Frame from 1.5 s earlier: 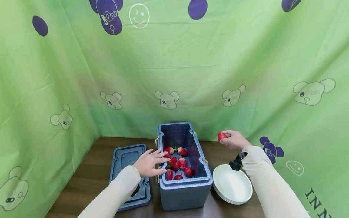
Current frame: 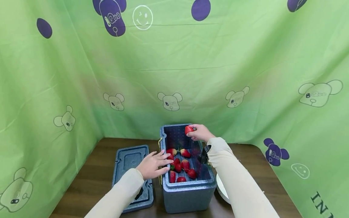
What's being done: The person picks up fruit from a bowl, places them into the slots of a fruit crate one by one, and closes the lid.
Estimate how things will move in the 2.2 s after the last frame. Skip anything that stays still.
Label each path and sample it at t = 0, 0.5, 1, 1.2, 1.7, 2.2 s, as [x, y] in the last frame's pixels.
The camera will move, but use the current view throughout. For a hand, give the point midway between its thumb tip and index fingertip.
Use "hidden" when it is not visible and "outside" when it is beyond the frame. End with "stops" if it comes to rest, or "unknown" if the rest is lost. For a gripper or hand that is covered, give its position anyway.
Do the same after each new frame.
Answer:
red strawberry: [189, 130] [180, 133] [177, 137] [177, 137] [174, 140] [174, 143]
right hand: [196, 131] [189, 134] [186, 137] [185, 138] [182, 142] [182, 145]

